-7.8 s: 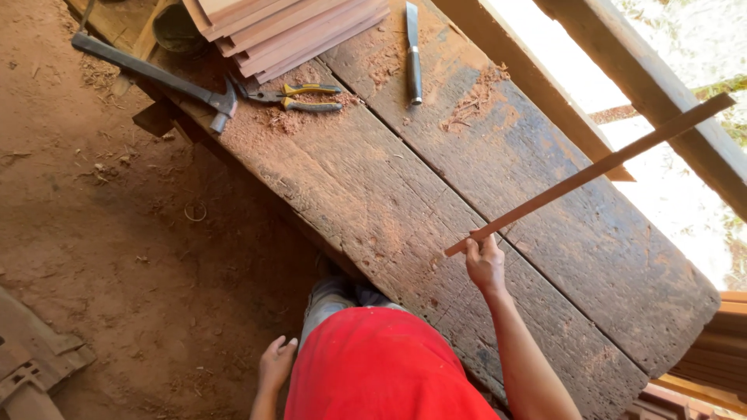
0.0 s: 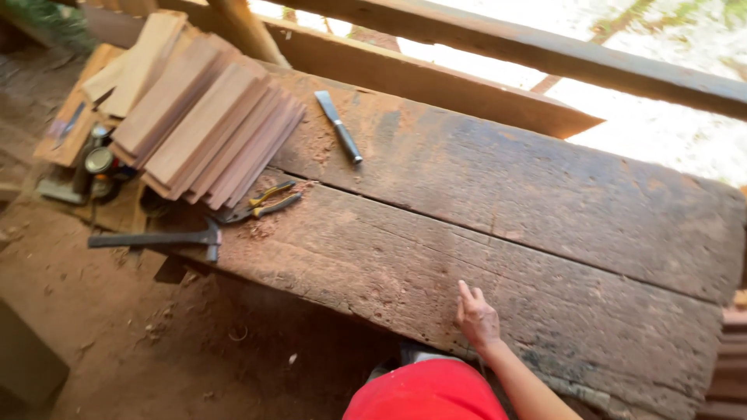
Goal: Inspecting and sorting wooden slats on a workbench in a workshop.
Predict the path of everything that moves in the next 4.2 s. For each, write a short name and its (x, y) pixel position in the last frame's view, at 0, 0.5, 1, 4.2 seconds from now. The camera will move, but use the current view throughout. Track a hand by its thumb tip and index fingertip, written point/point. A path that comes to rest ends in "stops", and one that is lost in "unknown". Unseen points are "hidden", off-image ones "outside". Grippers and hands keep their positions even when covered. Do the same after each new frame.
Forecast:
long thin wooden slat: hidden (381, 247) (428, 215) (446, 171)
black-handled chisel: (338, 126) (338, 126) (338, 126) (278, 333)
right hand: (458, 305)/(455, 285) (419, 301)/(408, 283) (446, 268)/(445, 252) (468, 206)/(470, 203)

